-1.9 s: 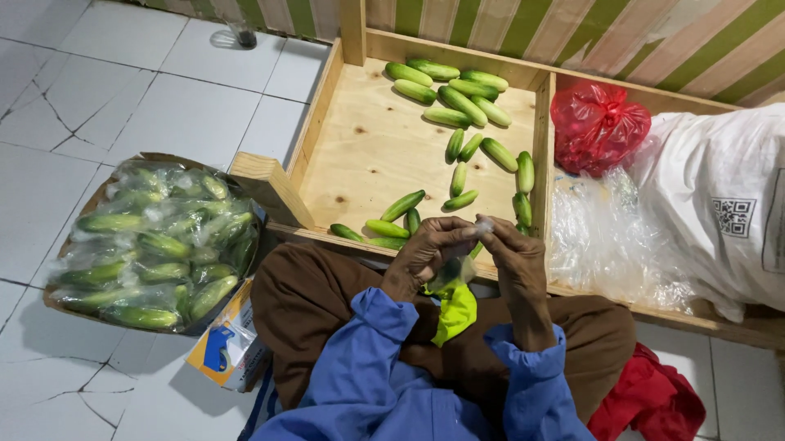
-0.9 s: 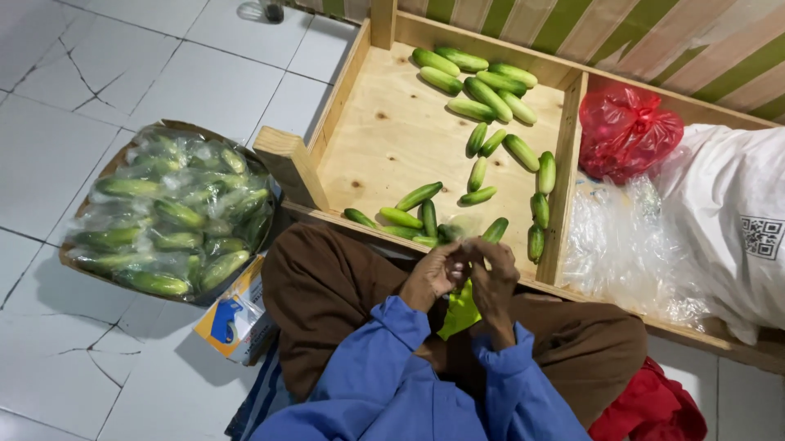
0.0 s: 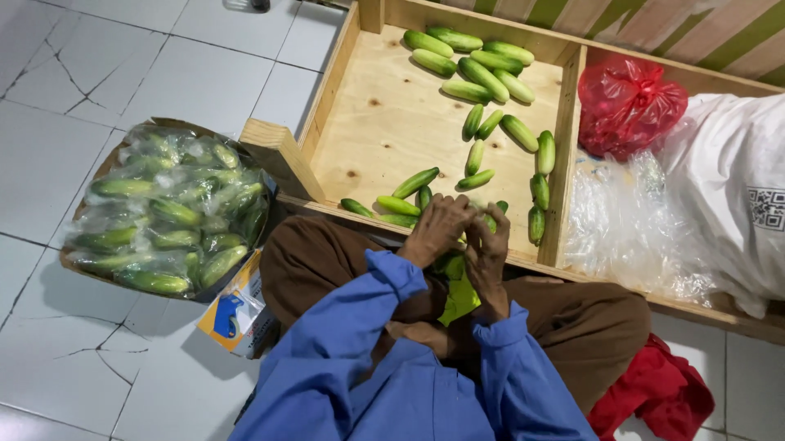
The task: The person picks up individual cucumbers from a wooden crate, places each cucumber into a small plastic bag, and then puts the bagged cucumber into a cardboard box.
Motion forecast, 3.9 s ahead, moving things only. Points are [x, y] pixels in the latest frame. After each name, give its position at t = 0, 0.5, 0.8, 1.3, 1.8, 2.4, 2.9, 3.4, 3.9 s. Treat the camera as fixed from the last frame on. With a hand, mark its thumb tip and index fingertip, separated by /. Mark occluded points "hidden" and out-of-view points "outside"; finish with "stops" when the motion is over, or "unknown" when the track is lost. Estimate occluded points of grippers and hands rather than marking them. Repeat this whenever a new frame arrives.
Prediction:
cucumber in clear plastic bag: [453, 224] [457, 228] [457, 227] [459, 232] [470, 231] [462, 223] [462, 224] [459, 225] [454, 224]
right hand: [468, 225]/[466, 222] [464, 214]/[464, 211] [466, 213]/[475, 204] [462, 226]/[464, 215] [466, 220]/[469, 227] [463, 230]/[469, 219] [467, 226]/[476, 210] [464, 222]/[464, 215] [460, 221]/[465, 204]

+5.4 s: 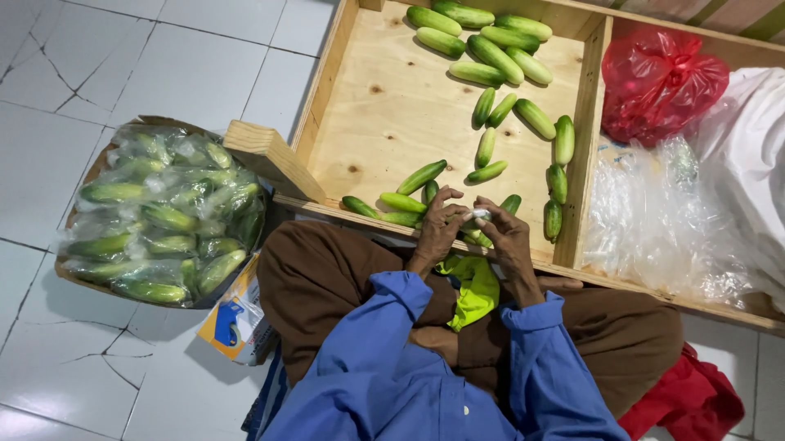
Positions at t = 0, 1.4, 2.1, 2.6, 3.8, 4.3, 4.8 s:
cucumber in clear plastic bag: [473, 227] [428, 225] [209, 255] [140, 236] [160, 247] stops
left hand: [470, 212]/[471, 212] [423, 212]/[426, 211] [197, 253]/[200, 248] [132, 235]/[141, 240] [156, 244]/[156, 233] [374, 224]/[380, 218] [426, 207]/[429, 192]
right hand: [474, 221]/[475, 207] [442, 214]/[449, 190] [253, 258]/[259, 213] [177, 253]/[177, 224] [233, 246]/[214, 231] [382, 234]/[375, 224] [444, 210]/[445, 193]

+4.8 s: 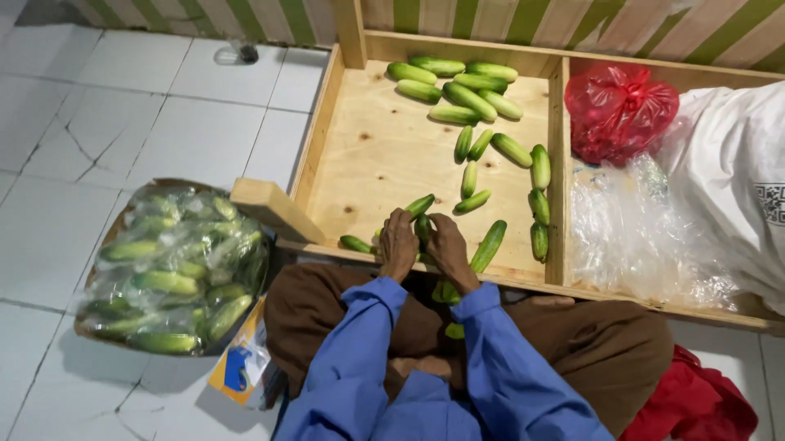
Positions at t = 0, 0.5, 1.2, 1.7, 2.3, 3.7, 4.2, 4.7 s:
long green cucumber: [418, 206] [434, 211] [463, 222] [425, 260] [410, 263] [451, 261] [472, 291] [454, 270]
neon yellow cloth: [448, 296] [448, 296] [448, 296] [450, 305] [455, 307] [453, 290] [495, 260] [463, 321]
light green cucumber: [388, 232] [382, 232] [391, 219] [444, 161] stops
left hand: [408, 229]/[410, 215] [407, 226]/[409, 210] [421, 220]/[418, 215] [424, 242]/[418, 237] [401, 241]/[402, 233] [438, 256]/[444, 249] [459, 272]/[459, 263] [450, 248]/[457, 252]
right hand: [428, 231]/[426, 215] [414, 230]/[412, 208] [454, 231]/[469, 220] [441, 307]/[468, 297] [464, 307]/[466, 293] [437, 322]/[441, 304] [496, 250]/[491, 244] [474, 284]/[463, 290]

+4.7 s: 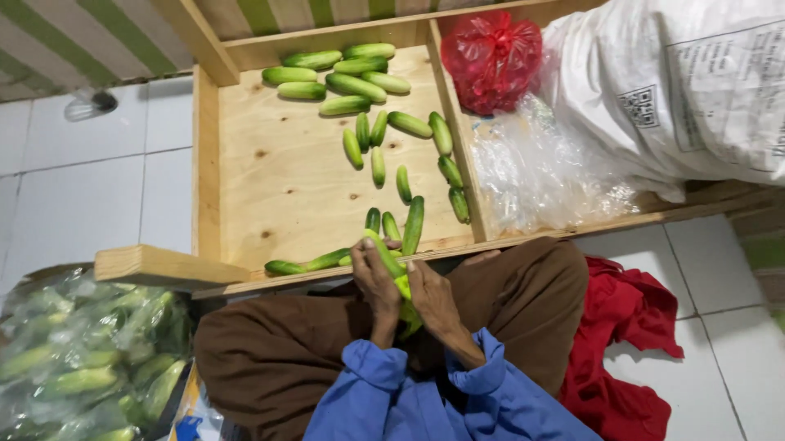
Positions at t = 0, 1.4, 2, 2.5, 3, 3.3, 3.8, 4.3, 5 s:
long green cucumber: [384, 255] [499, 214] [477, 206] [402, 234] [417, 240] [419, 239] [427, 232] [434, 229] [423, 233]
small clear plastic bag: hidden hidden [510, 197] [394, 197] [355, 185] [377, 234] [354, 208] [395, 246] [375, 225]
left hand: [368, 237]/[379, 238] [503, 186]/[513, 196] [470, 179]/[496, 174] [390, 209]/[399, 198] [380, 226]/[377, 211] [368, 230]/[341, 223] [344, 214]/[343, 218] [389, 248]/[392, 242] [371, 255]/[374, 251]
right hand: [411, 260]/[404, 269] [540, 201]/[541, 198] [528, 186]/[516, 179] [416, 250]/[428, 222] [421, 254]/[409, 232] [408, 257]/[408, 241] [415, 244]/[421, 227] [413, 242]/[426, 230] [403, 252]/[409, 236]

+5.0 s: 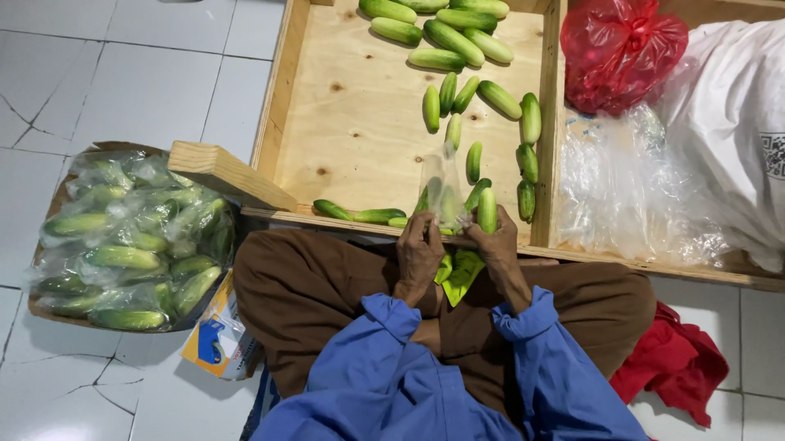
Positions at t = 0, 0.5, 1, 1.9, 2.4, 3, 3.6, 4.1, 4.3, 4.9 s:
long green cucumber: [487, 213] [470, 223] [446, 225] [444, 232] [436, 209] [436, 216] [435, 216] [440, 230] [430, 227] [433, 230]
small clear plastic bag: [443, 190] [419, 173] [413, 172] [397, 200] [435, 204] [435, 207] [442, 206] [440, 219] stops
left hand: [431, 219]/[435, 216] [427, 198]/[423, 199] [426, 210]/[426, 207] [440, 227]/[436, 228] [409, 203]/[419, 190] [437, 210]/[434, 173] [445, 192]/[430, 192] [439, 196]/[428, 194] [446, 202]/[432, 198] [441, 206]/[425, 204]
right hand: [461, 225]/[471, 212] [469, 237]/[470, 206] [444, 234]/[450, 211] [452, 232]/[460, 228] [462, 206]/[462, 203] [458, 208]/[461, 186] [450, 212]/[474, 161] [468, 196]/[463, 185] [473, 195]/[465, 181] [465, 202]/[468, 191]

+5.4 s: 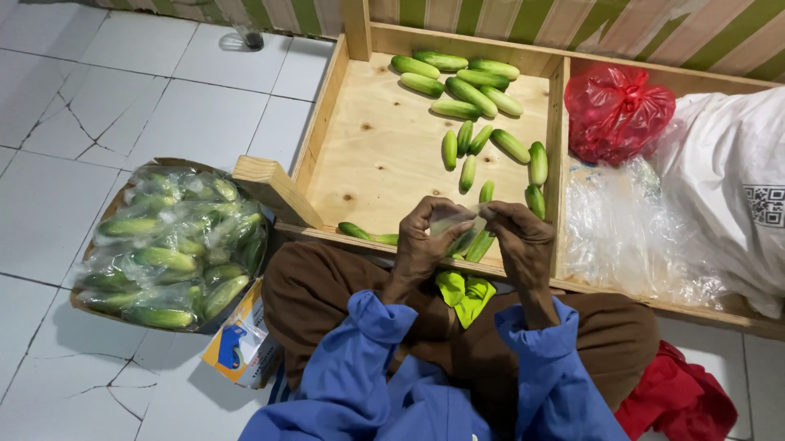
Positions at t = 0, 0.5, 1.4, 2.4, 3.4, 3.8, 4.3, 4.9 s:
long green cucumber: [456, 239] [460, 245] hidden [442, 274] [440, 290] [441, 280] [435, 223] [427, 241]
small clear plastic bag: [456, 229] [460, 236] [465, 228] [450, 263] [444, 282] [444, 274] [436, 211] [428, 242]
left hand: [476, 216]/[467, 213] [475, 225]/[468, 219] [465, 223]/[471, 218] [467, 250]/[471, 245] [468, 250]/[469, 248] [469, 246]/[471, 243] [427, 204]/[436, 219] [441, 250]/[447, 247]
right hand: [479, 215]/[485, 206] [479, 229]/[488, 213] [473, 228]/[479, 214] [480, 249]/[483, 240] [480, 249]/[481, 239] [476, 244]/[478, 237] [462, 210]/[455, 203] [448, 267]/[451, 265]

